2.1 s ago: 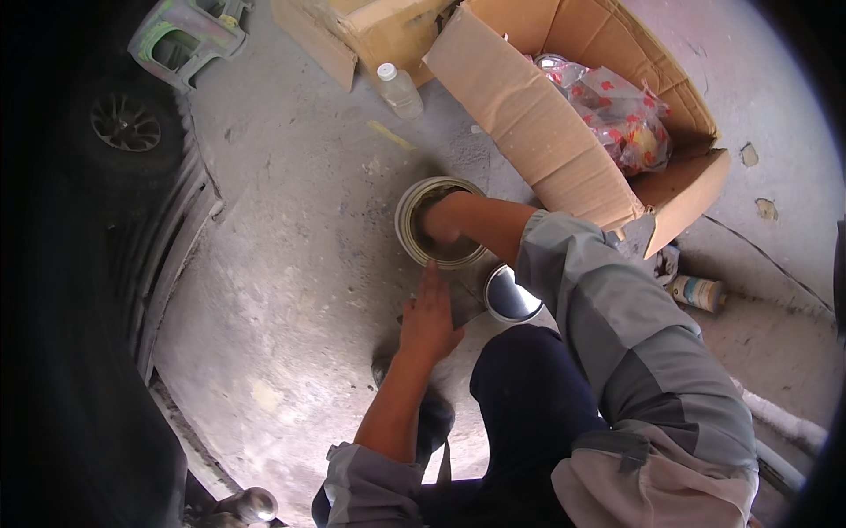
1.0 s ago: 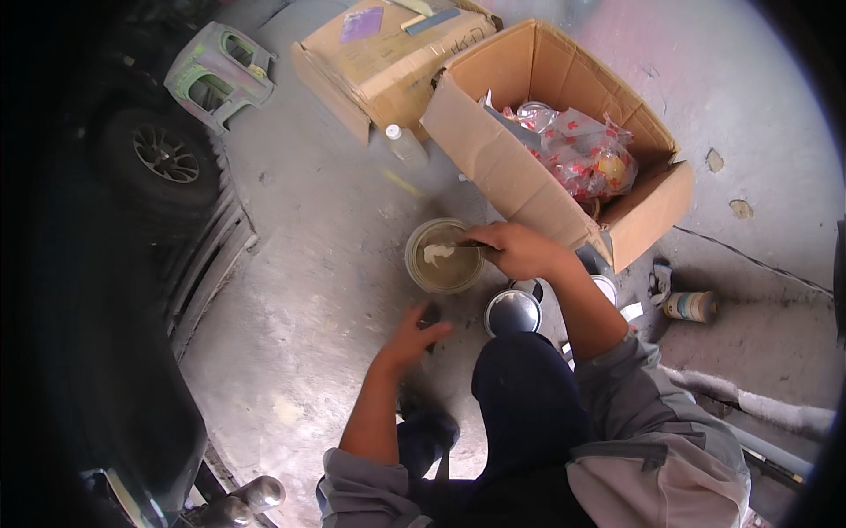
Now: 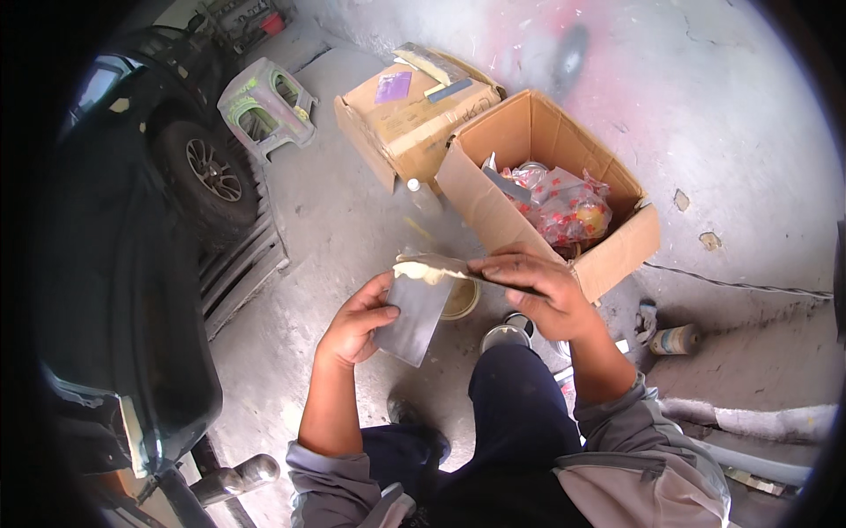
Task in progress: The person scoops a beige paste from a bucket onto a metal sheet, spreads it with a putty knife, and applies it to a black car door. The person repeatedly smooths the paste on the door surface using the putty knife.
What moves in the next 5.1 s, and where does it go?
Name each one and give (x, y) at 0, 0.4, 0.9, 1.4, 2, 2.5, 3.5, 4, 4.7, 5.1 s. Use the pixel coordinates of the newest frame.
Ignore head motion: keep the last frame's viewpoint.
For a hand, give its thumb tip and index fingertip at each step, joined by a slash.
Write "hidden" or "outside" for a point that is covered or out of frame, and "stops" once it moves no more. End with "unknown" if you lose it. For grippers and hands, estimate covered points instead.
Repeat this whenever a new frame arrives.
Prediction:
metal sheet with beige paste: (414, 314) (388, 332) (405, 329) (373, 293) (354, 287) (330, 274) (379, 325) (384, 320) (392, 285) (380, 281)
flat metal putty scraper: (452, 268) (434, 319) (428, 284) (457, 248) (432, 328) (443, 295) (399, 295) (430, 288) (442, 297) (429, 296)
left hand: (395, 315)/(409, 274) (376, 339)/(383, 294) (387, 333)/(391, 291) (362, 311)/(348, 268) (340, 305)/(327, 262) (333, 303)/(301, 269) (355, 321)/(360, 284) (359, 324)/(362, 290) (375, 298)/(363, 275) (373, 303)/(360, 280)
right hand: (506, 296)/(486, 275) (481, 334)/(470, 331) (488, 305)/(447, 295) (489, 276)/(477, 253) (454, 336)/(432, 305) (467, 307)/(464, 266) (449, 317)/(416, 309) (463, 310)/(420, 293) (441, 291)/(424, 270) (429, 294)/(416, 271)

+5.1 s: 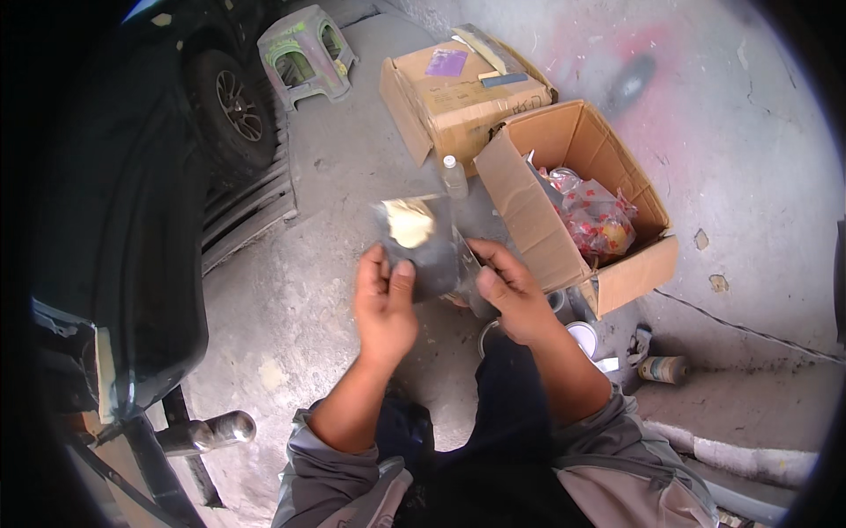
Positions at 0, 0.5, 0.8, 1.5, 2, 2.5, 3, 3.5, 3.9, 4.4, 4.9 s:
metal sheet with beige paste: (420, 248) (387, 238) (419, 259) (393, 234) (431, 249) (419, 293) (406, 247) (414, 250) (404, 250) (443, 276) (406, 258)
flat metal putty scraper: (471, 273) (483, 245) (482, 303) (475, 284) (475, 256) (466, 260) (515, 241) (482, 278) (478, 281) (497, 267) (476, 295)
left hand: (410, 269)/(398, 243) (377, 256)/(369, 235) (401, 263)/(406, 245) (382, 264)/(369, 224) (423, 274)/(426, 242) (404, 283)/(415, 252) (389, 259)/(393, 236) (402, 263)/(397, 240) (388, 260)/(383, 239) (425, 278)/(432, 257) (392, 268)/(386, 247)
right hand: (474, 271)/(459, 246) (500, 259)/(483, 231) (494, 301)/(476, 256) (486, 288)/(488, 235) (483, 253)/(494, 182) (496, 291)/(462, 237) (519, 269)/(522, 206) (476, 307)/(485, 246) (481, 293)/(485, 249) (498, 277)/(499, 225) (475, 312)/(473, 275)

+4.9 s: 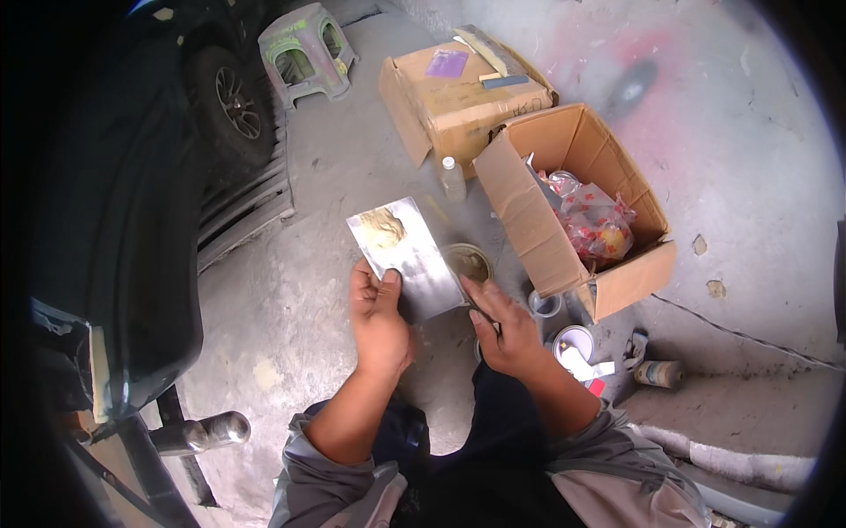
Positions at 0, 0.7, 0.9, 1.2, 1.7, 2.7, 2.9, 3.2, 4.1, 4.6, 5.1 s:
metal sheet with beige paste: (406, 260) (422, 274) (403, 267) (404, 267) (403, 269) (404, 273) (404, 269) (387, 278) (377, 302) (379, 304) (371, 306)
flat metal putty scraper: (476, 298) (446, 230) (423, 227) (424, 229) (424, 232) (423, 234) (424, 235) (411, 250) (393, 271) (387, 270) (386, 276)
round metal bucket lid: (498, 337) (498, 337) (498, 337) (498, 337) (498, 337) (498, 337) (498, 337) (498, 337) (498, 334) (466, 269) (467, 268)
left hand: (392, 270)/(387, 248) (402, 282)/(409, 252) (382, 276)/(388, 244) (380, 276)/(387, 244) (379, 278)/(388, 246) (379, 281)/(387, 248) (380, 277)/(387, 247) (366, 287)/(371, 259) (361, 310)/(363, 284) (360, 311)/(363, 287) (354, 313)/(357, 291)
right hand: (474, 316)/(474, 278) (541, 262)/(560, 209) (577, 274)/(566, 211) (624, 262)/(563, 213) (609, 267)/(550, 227) (563, 281)/(536, 233) (565, 284)/(541, 243) (558, 344)/(541, 320) (514, 347)/(515, 323) (465, 306)/(449, 293) (490, 325)/(481, 308)

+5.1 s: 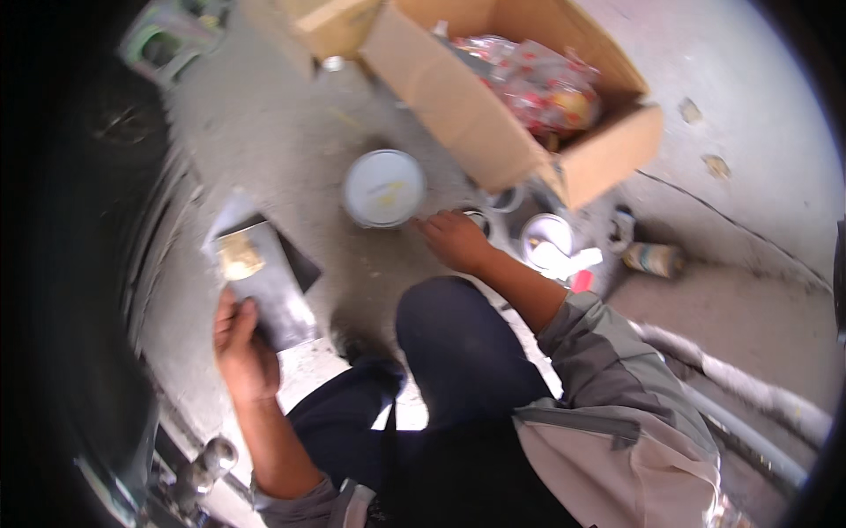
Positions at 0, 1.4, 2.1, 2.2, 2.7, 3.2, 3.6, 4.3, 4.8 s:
metal sheet with beige paste: (267, 285) (337, 275) (335, 259) (335, 257) (343, 253) (348, 252) (348, 251) (342, 253) (312, 268)
flat metal putty scraper: (271, 240) (316, 215) (311, 201) (312, 198) (316, 195) (321, 194) (322, 192) (314, 195) (278, 208)
white hardener tube with orange tip: hidden (507, 270) (365, 286) (364, 285) (360, 282) (360, 285) (360, 286) (369, 276) (406, 191)
left hand: (250, 306)/(245, 275) (323, 293)/(318, 260) (323, 274)/(319, 244) (323, 272)/(318, 242) (326, 267)/(323, 241) (329, 267)/(327, 241) (330, 267)/(327, 240) (324, 267)/(322, 239) (293, 281)/(293, 248)
right hand: (438, 239)/(420, 222) (508, 267)/(516, 233) (380, 259)/(375, 190) (379, 257)/(374, 189) (374, 248)/(372, 179) (374, 245)/(374, 175) (377, 246)/(374, 179) (381, 237)/(379, 170) (403, 171)/(411, 132)

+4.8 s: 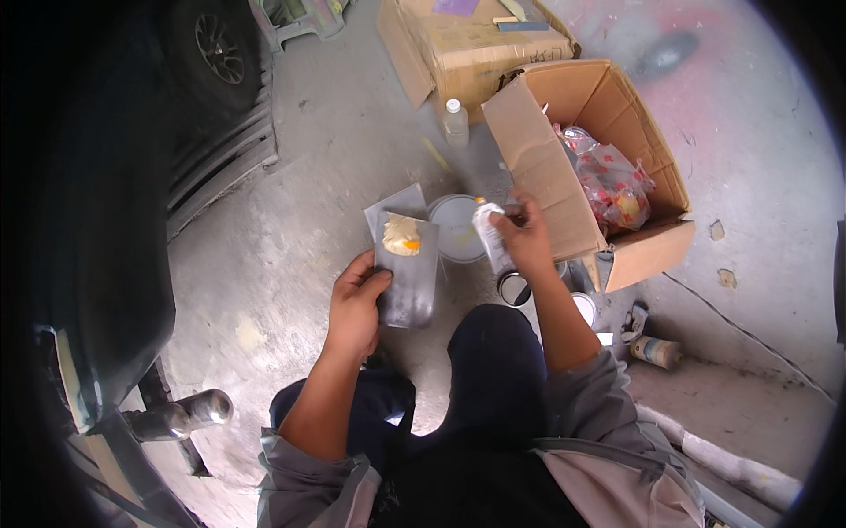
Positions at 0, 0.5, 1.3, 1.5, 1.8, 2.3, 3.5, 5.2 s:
flat metal putty scraper: (395, 209) (376, 212) hidden hidden hidden hidden hidden hidden
white hardener tube with orange tip: (493, 236) (457, 229) (462, 231) (462, 231) (462, 231) (462, 231) (462, 231) hidden
left hand: (386, 274)/(392, 247) (372, 285)/(372, 261) unknown
right hand: (492, 220)/(506, 191) (458, 260)/(451, 237) (550, 479)/(537, 446) outside/(515, 523) unknown

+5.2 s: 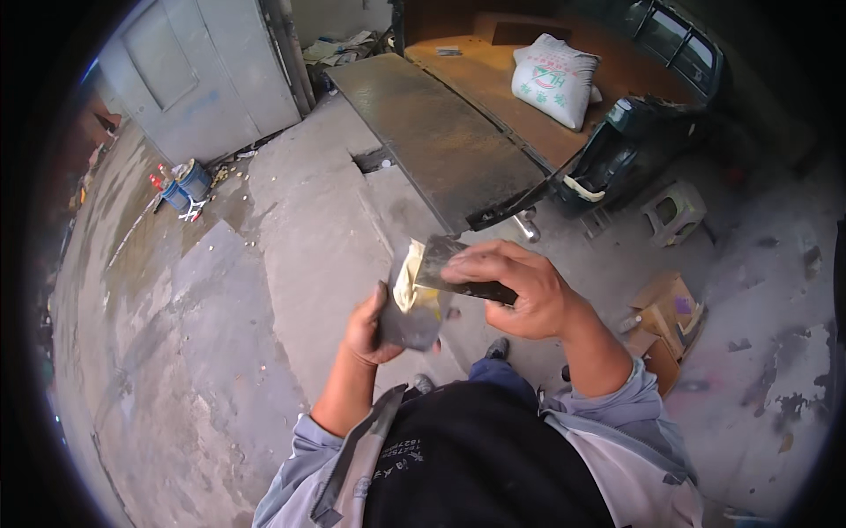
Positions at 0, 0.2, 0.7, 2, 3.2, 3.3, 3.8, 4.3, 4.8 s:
metal sheet with beige paste: (415, 301) (407, 305) (355, 253) (334, 272) (376, 260) (379, 254) (376, 302) (368, 268) (368, 286)
flat metal putty scraper: (460, 271) (449, 251) (429, 294) (372, 283) (422, 291) (419, 286) (427, 260) (402, 253) (412, 259)
left hand: (373, 280)/(420, 264) (363, 284)/(421, 274) (338, 273)/(354, 234) (318, 289)/(341, 263) (366, 286)/(365, 242) (369, 285)/(367, 242) (336, 292)/(380, 276) (341, 280)/(360, 253) (330, 282)/(371, 261)
right hand: (490, 294)/(455, 266) (477, 271)/(441, 248) (439, 286)/(420, 241) (389, 286)/(357, 258) (418, 276)/(396, 228) (417, 270)/(396, 221) (446, 275)/(413, 238) (413, 265)/(385, 235) (435, 281)/(395, 256)

